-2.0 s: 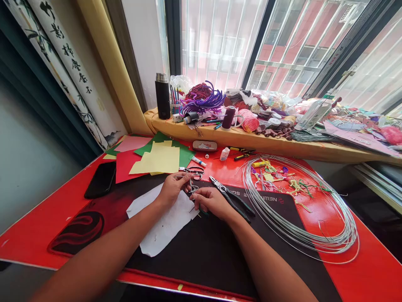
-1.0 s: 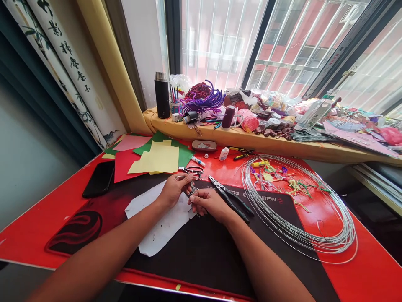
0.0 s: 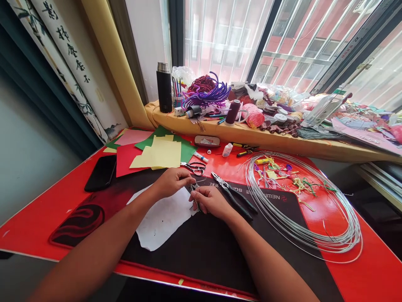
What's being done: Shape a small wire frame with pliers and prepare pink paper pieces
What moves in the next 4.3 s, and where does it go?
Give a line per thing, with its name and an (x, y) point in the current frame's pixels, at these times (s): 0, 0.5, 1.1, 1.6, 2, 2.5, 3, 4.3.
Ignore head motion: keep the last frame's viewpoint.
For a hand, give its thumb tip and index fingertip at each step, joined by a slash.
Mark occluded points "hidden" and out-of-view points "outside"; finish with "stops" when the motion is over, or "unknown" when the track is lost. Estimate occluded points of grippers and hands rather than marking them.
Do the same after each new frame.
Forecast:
left hand: (197, 179)/(186, 187) (197, 179)/(185, 187) (199, 179)/(187, 185) (198, 177)/(188, 183) (199, 178)/(187, 182) (197, 178)/(187, 182) (203, 168)/(191, 172) (194, 177)/(192, 181)
right hand: (190, 192)/(190, 202) (190, 191)/(192, 203) (191, 196)/(191, 202) (191, 195)/(189, 201) (191, 195)/(189, 201) (190, 194)/(189, 201) (195, 187)/(191, 190) (194, 188)/(192, 191)

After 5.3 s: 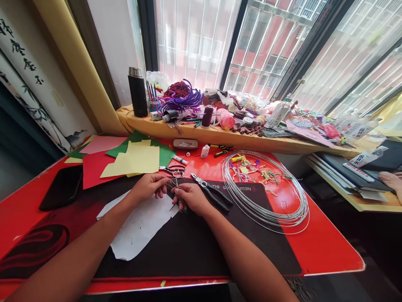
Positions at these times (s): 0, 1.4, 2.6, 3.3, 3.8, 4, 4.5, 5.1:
left hand: (172, 180)/(171, 183) (175, 181)/(177, 185) (177, 179)/(178, 181) (180, 183)/(181, 184) (178, 179)/(178, 181) (176, 177)/(175, 179) (176, 179)/(176, 179) (173, 176)/(175, 177)
right hand: (172, 189)/(172, 193) (181, 179)/(176, 183) (187, 177)/(184, 182) (189, 175)/(187, 183) (188, 176)/(183, 180) (183, 179)/(180, 184) (178, 183)/(179, 191) (181, 180)/(177, 187)

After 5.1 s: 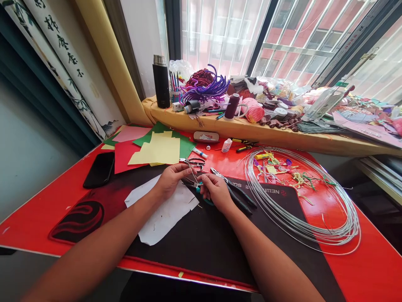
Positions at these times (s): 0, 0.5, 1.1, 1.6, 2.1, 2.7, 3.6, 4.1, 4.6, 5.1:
small bent wire frame: (195, 177) (193, 179) (197, 177) (195, 179) (195, 179) (190, 176) (200, 178) (202, 179) (209, 175) (207, 175)
left hand: (194, 169)/(195, 171) (194, 169)/(191, 168) (197, 172)/(197, 170) (197, 173)/(193, 179) (197, 174)/(194, 179) (194, 170)/(194, 175) (204, 184)/(202, 184) (204, 184)/(201, 186) (199, 187)/(201, 182) (201, 185)/(199, 184)
right hand: (201, 175)/(197, 181) (196, 179)/(196, 181) (198, 179)/(198, 183) (196, 180)/(195, 184) (197, 179)/(196, 184) (200, 175)/(196, 180) (200, 175)/(199, 179) (205, 171)/(201, 177) (213, 167)/(211, 175) (214, 167)/(210, 174)

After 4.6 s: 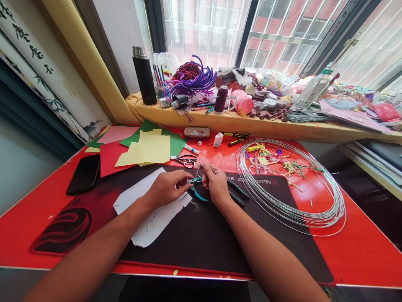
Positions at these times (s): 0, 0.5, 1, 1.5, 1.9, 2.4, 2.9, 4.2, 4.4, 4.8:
small bent wire frame: (199, 171) (198, 171) (198, 171) (198, 171) (198, 171) (198, 171) (194, 172) (178, 173) (177, 171) (175, 171)
left hand: (190, 184)/(192, 179) (192, 182)/(190, 181) (192, 182)/(190, 182) (192, 182)/(190, 181) (192, 181)/(190, 181) (192, 181)/(190, 182) (188, 172)/(190, 172) (175, 162)/(175, 158) (174, 158)/(174, 161) (176, 161)/(177, 162)
right hand: (203, 162)/(202, 171) (204, 162)/(200, 170) (203, 162)/(200, 170) (204, 162)/(202, 171) (204, 162)/(201, 170) (204, 162)/(202, 171) (201, 163)/(199, 172) (195, 169)/(189, 173) (194, 169)/(190, 174) (212, 180)/(211, 175)

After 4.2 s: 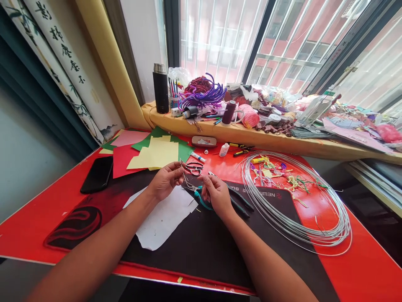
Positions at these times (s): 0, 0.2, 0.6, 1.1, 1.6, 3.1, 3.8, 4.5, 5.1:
small bent wire frame: (188, 180) (187, 177) (184, 177) (183, 177) (182, 177) (181, 172) (183, 178) (192, 171) (188, 172)
teal-handled pliers: (198, 193) (198, 193) (198, 193) (198, 193) (198, 193) (203, 190) (200, 191) (205, 183) (198, 188)
left hand: (186, 168)/(185, 165) (185, 165)/(184, 167) (187, 168)/(186, 169) (183, 168)/(182, 167) (183, 164)/(182, 167) (181, 163)/(183, 168) (185, 166)/(186, 172) (194, 179)/(193, 163) (186, 173)/(192, 173)
right hand: (204, 176)/(198, 180) (203, 177)/(198, 181) (219, 188)/(218, 183) (223, 198)/(223, 186) (200, 208)/(200, 187) (200, 195)/(200, 190) (197, 197)/(197, 191) (202, 185)/(200, 184) (196, 190)/(194, 195)

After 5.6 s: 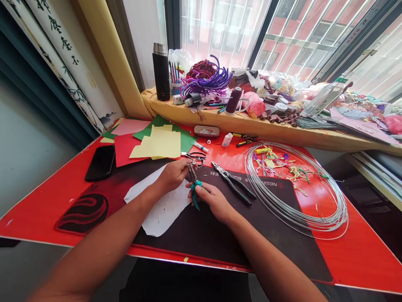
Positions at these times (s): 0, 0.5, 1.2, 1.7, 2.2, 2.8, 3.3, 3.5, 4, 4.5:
left hand: (192, 166)/(197, 167) (194, 165)/(196, 169) (193, 164)/(195, 169) (193, 165)/(194, 169) (192, 165)/(194, 169) (192, 164)/(193, 169) (190, 163)/(188, 170) (189, 164)/(187, 170) (188, 165)/(185, 173) (189, 165)/(185, 174)
right hand: (195, 186)/(186, 188) (201, 182)/(196, 188) stops

